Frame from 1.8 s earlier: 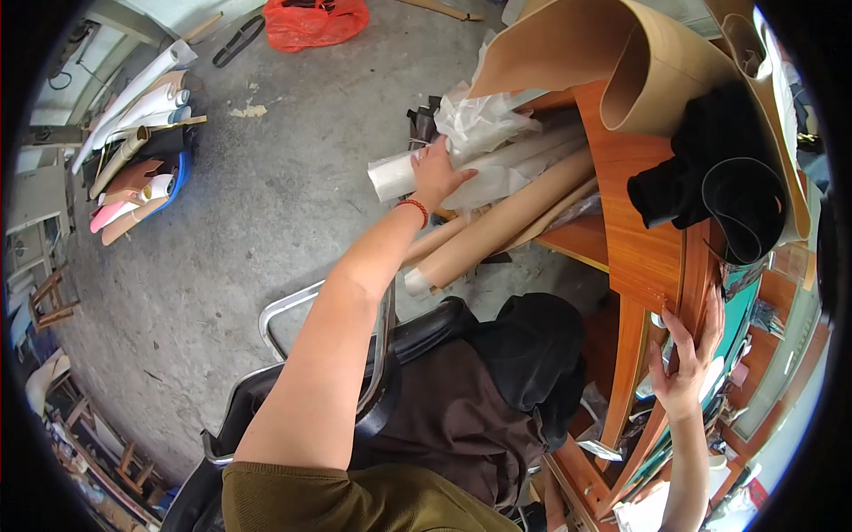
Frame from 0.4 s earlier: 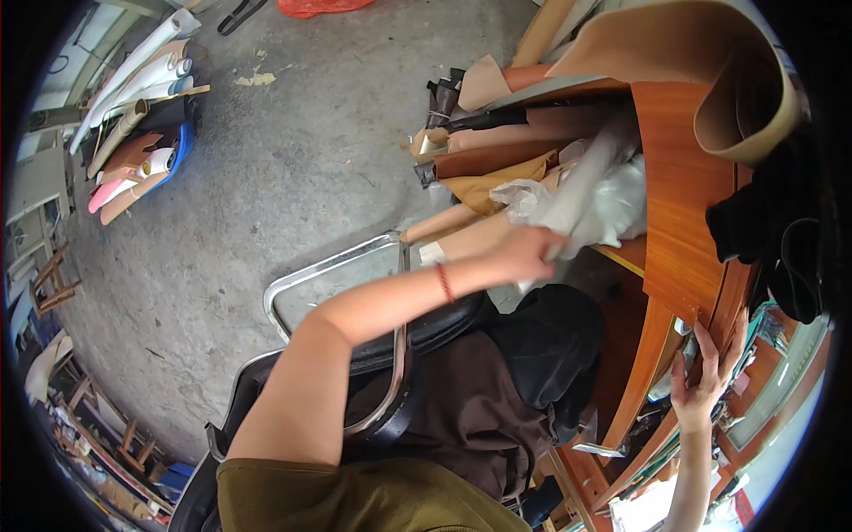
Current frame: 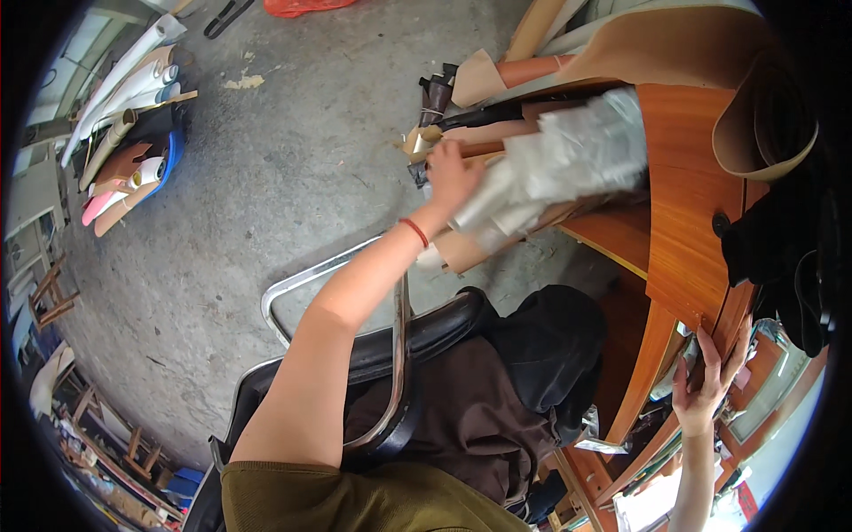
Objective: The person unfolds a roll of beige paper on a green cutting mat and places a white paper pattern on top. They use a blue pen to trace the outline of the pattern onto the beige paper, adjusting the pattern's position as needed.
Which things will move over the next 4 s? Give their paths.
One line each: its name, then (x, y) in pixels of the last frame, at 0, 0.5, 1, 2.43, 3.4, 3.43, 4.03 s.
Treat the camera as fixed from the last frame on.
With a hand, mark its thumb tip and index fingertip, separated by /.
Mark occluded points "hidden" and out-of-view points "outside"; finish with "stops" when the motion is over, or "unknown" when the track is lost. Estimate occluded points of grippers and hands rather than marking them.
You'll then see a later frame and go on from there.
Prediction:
white plastic-wrapped rolls: (549, 170) (541, 213) stops
roll of beige paper: (486, 133) (448, 135) (592, 133) (677, 527) (660, 463) (661, 464) (667, 475)
left hand: (475, 161)/(457, 144) (450, 140)/(442, 134) (548, 134)/(546, 104) outside (591, 421)/(632, 378) (592, 426)/(631, 381) (635, 406)/(700, 383)
right hand: (696, 358)/(705, 330) (674, 371)/(686, 338) (673, 359)/(688, 327) unknown

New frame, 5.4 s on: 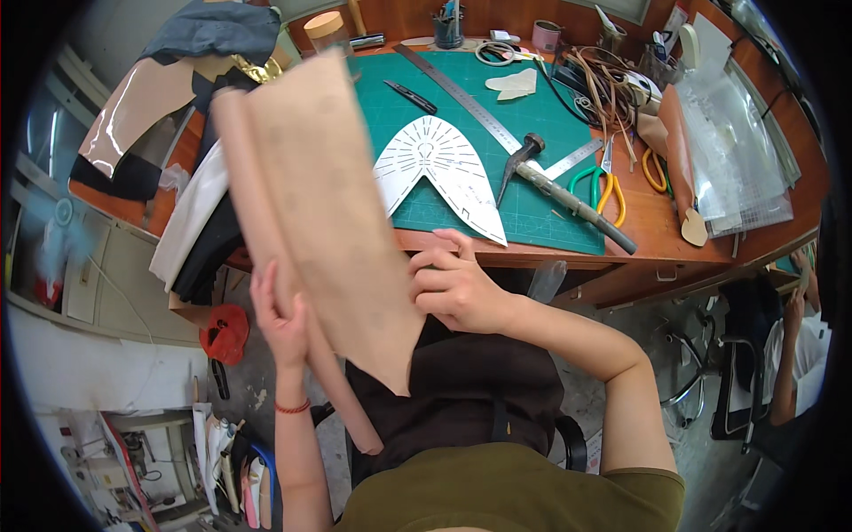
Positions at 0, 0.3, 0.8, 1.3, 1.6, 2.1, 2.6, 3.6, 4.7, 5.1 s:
roll of beige paper: (296, 259) (262, 275) (269, 262) (351, 255) (367, 244) (364, 236) (337, 247) (396, 279) (336, 250) (335, 258)
white paper pattern: (429, 154) (429, 154) (429, 154) (429, 154) (429, 154) (429, 154) (456, 160) (405, 115) (391, 145) (401, 211)
left hand: (293, 296)/(270, 261) (258, 297)/(224, 263) (264, 301)/(223, 256) (338, 261)/(326, 225) (400, 271)/(380, 234) (395, 274)/(373, 235) (336, 277)/(293, 244) (380, 319)/(366, 277) (321, 244)/(340, 238) (347, 281)/(341, 264)
right hand: (429, 302)/(430, 306) (399, 309)/(410, 276) (405, 304)/(402, 266) (474, 288)/(475, 263) (460, 316)/(461, 313) (478, 322)/(480, 321) (441, 152)/(465, 124) (457, 53)/(447, 36) (448, 133)/(460, 116) (445, 181)/(445, 174)

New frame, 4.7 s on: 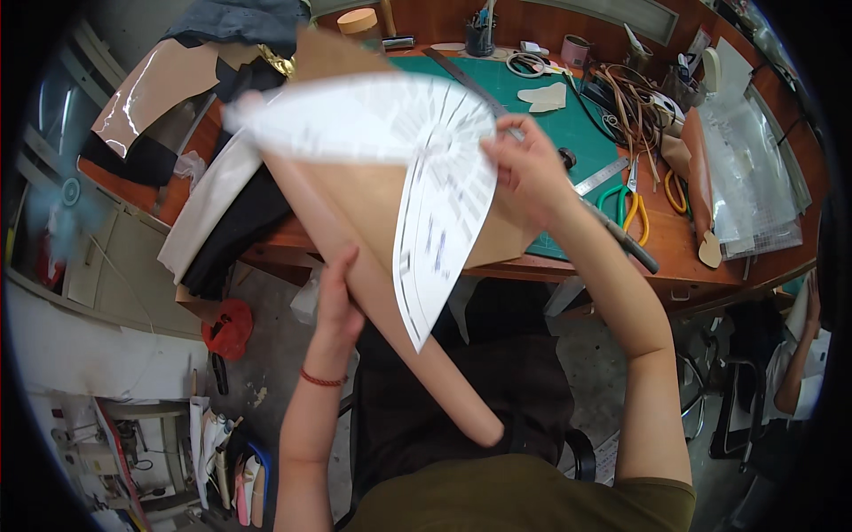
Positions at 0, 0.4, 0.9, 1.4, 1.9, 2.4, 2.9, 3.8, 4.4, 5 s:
roll of beige paper: (357, 253) (355, 261) (328, 259) (246, 215) (387, 194) (551, 193) (490, 136) (474, 122) (488, 126) (475, 159)
white paper pattern: (433, 149) (435, 218) (458, 202) (519, 266) (591, 261) (696, 373) (589, 235) (494, 190) stops
metal hammer: (606, 223) (606, 223) (606, 223) (606, 223) (664, 184) hidden hidden hidden hidden hidden
left hand: (345, 246)/(363, 240) (371, 285)/(363, 268) (327, 274)/(323, 247) (238, 375)/(240, 310) (280, 419)/(298, 288) (510, 181)/(519, 153) (497, 112)/(505, 88) (526, 288)/(521, 224) (542, 275)/(532, 210) (549, 283)/(535, 219)
right hand: (486, 142)/(496, 126) (475, 190)/(475, 183) (510, 182)/(506, 171) (530, 226)/(521, 215) (606, 223)/(601, 207) (731, 342)/(730, 334) (642, 168)/(626, 117) (518, 160)/(504, 141) (499, 107)/(501, 84) (491, 11)/(497, 14)

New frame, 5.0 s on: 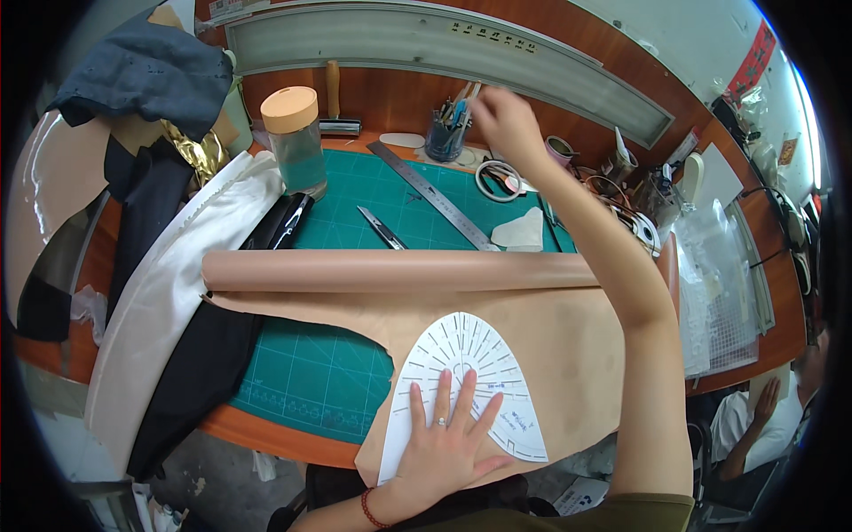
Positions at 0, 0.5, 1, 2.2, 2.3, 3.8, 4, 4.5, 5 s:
clear jar with orange lid: (296, 140) (296, 140) (296, 140) (255, 128) (254, 126) (253, 136) stops
right hand: (469, 106)/(473, 108) (463, 90)/(479, 83) (463, 88)/(484, 84) (261, 90)/(272, 58) (270, 89)/(275, 55) (460, 76)/(465, 75) (452, 79)/(455, 78) (449, 86)/(447, 83) (453, 87)/(452, 84)

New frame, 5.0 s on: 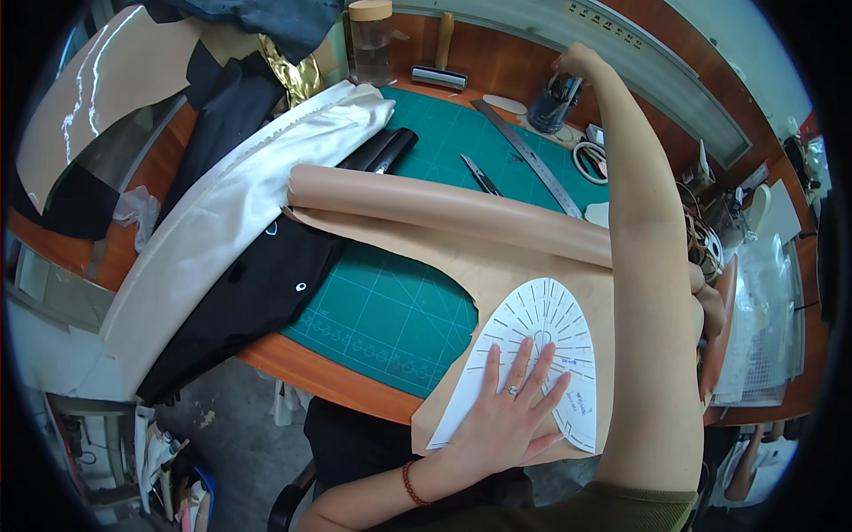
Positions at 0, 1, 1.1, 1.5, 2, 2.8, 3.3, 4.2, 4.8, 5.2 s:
blue pen: (570, 82) (579, 334) (575, 333) (577, 334) (619, 307) (581, 206) (543, 265) (527, 294) (557, 262) (579, 261)
left hand: (562, 434)/(565, 373) (538, 373)/(525, 378) (538, 375)/(524, 376) (535, 371)/(525, 373) (535, 378)/(523, 382) (546, 385)/(552, 346) (552, 391)/(551, 351) stops
right hand: (555, 67)/(554, 64) (603, 304)/(603, 284) (581, 320)/(575, 310) (573, 325)/(551, 345) (603, 322)/(585, 322) (559, 212)/(557, 200) (521, 275)/(504, 261) (505, 312)/(509, 305) (541, 268)/(542, 269) (561, 266)/(563, 271)

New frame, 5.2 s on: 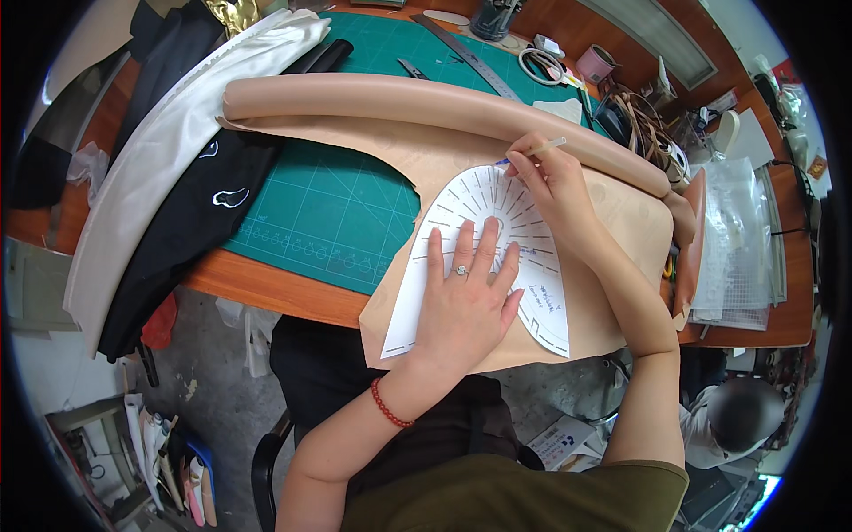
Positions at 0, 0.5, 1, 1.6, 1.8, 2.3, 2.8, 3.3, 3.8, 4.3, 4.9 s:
roll of beige paper: (469, 122) (469, 122) (469, 122) (482, 129) (488, 118) (487, 125) (481, 117) stops
white paper pattern: (490, 231) (490, 231) (490, 231) (485, 220) (477, 196) (480, 211) stops
blue pen: (530, 152) (529, 150) (562, 198) (620, 262) (585, 281) (603, 231) (583, 212) (592, 313) (596, 328) (550, 281) (509, 220)
left hand: (515, 293)/(511, 248) (515, 292)/(509, 248) (512, 289)/(511, 246) (501, 275)/(502, 226) (489, 253)/(488, 205) (506, 278)/(492, 217) (522, 292)/(510, 216) (526, 305)/(509, 217) unknown
right hand: (511, 157)/(514, 163) (513, 153)/(514, 157) (546, 202)/(553, 202) (591, 267)/(594, 249) (569, 291)/(572, 273) (583, 238)/(591, 212) (566, 215)/(560, 215) (570, 314)/(574, 313) (573, 330)/(576, 331) (526, 292)/(533, 287) (488, 228)/(489, 225)

